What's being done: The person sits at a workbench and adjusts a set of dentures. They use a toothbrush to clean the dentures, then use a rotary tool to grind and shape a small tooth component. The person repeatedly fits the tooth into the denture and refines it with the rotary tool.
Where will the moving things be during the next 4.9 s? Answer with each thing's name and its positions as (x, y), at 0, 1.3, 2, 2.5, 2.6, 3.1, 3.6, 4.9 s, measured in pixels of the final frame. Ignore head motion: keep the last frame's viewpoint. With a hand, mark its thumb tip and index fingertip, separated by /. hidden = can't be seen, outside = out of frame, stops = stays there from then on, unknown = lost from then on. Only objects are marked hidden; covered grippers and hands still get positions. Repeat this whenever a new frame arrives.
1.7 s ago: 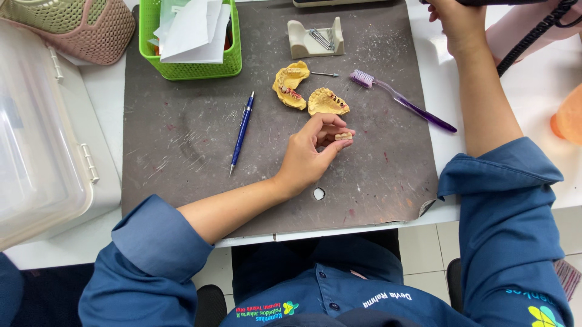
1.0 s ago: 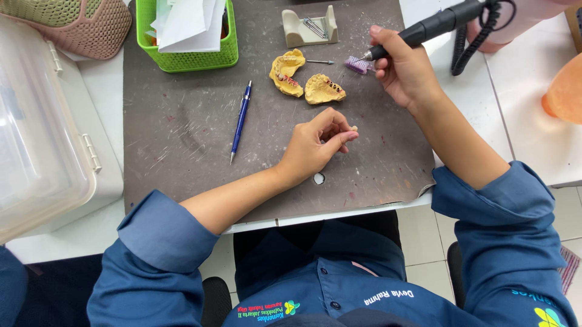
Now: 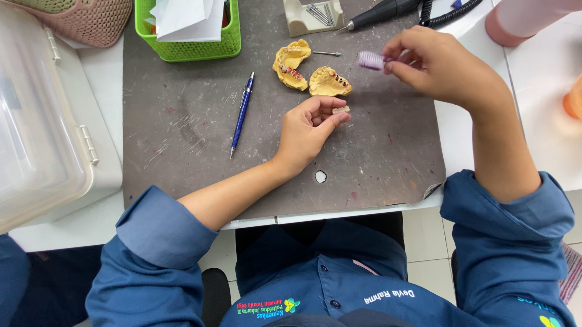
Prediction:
purple toothbrush: (393, 62) (399, 107) (434, 79) stops
row of artificial teeth: (341, 110) (346, 121) (348, 113) (349, 94) (352, 87) (352, 74) (354, 70) (341, 79)
left hand: (341, 116)/(343, 104) (344, 126)/(349, 116) (346, 119)/(352, 96) (339, 115)/(347, 90) (337, 112)/(349, 94) (350, 130)/(364, 125) (356, 146)/(371, 143) (341, 147)/(351, 114)
right hand: (388, 73)/(384, 58) (401, 120)/(387, 113) (391, 93)/(386, 76) (363, 107)/(357, 96) (362, 96)/(359, 85) (358, 80)/(359, 69) (359, 78)/(352, 67) (349, 80)/(353, 73)

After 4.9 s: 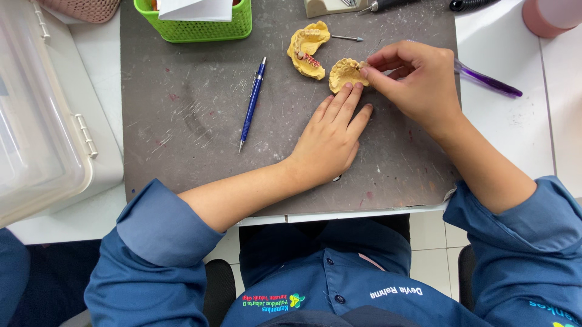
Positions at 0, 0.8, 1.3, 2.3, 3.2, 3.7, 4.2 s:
small beige tooth piece: (302, 55) (302, 55) (302, 55) hidden (335, 50) (359, 116) (364, 143)
yellow horseshoe-shaped dental cast: (306, 48) (306, 48) (306, 48) (303, 50) (303, 63) stops
left hand: (354, 139)/(368, 104) (353, 139)/(367, 103) (371, 134)/(381, 108) (292, 48)/(277, 43) (329, 60)/(326, 49) (359, 125)/(354, 107) (364, 148)/(357, 131)
right hand: (368, 68)/(373, 59) (383, 46)/(370, 56) (402, 24)/(405, 31) (386, 37)/(395, 69) (364, 78)/(368, 56) (361, 125)/(366, 109) (371, 146)/(370, 141)

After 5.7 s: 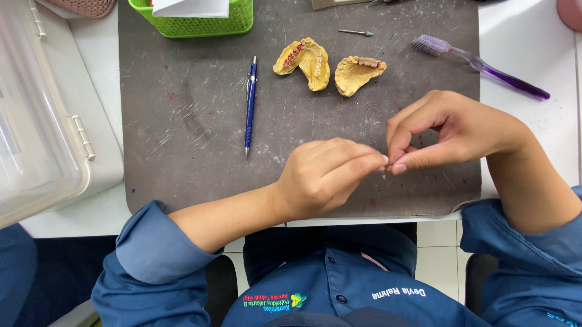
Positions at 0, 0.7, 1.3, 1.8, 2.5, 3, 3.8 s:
small beige tooth piece: (387, 165) (374, 145) (364, 128) (362, 123) hidden hidden hidden
left hand: (363, 168)/(382, 153) (355, 142)/(375, 119) (352, 136)/(372, 107) (357, 133)/(371, 103) (366, 143)/(380, 131) (359, 128)/(383, 114) (365, 114)/(376, 97)
right hand: (400, 169)/(397, 166) (378, 134)/(374, 130) (373, 133)/(372, 129) (372, 131)/(371, 123) (450, 27)/(438, 70) (397, 60)/(392, 64) outside

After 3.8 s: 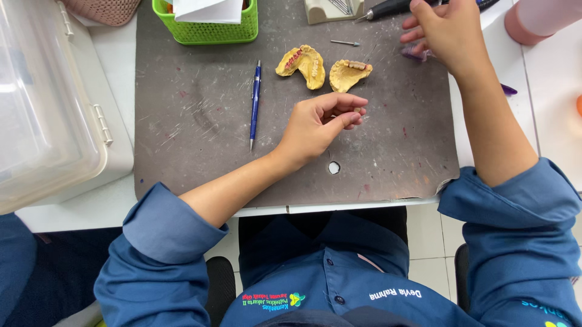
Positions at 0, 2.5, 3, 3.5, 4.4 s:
black rotary handpiece: (400, 6) hidden hidden (474, 16) (469, 143)
small beige tooth piece: hidden (345, 95) (345, 96) (341, 89) (355, 134)
left hand: (353, 117)/(362, 103) (342, 101)/(350, 87) (341, 100)/(350, 88) (336, 95)/(346, 78) (343, 139)/(357, 126)

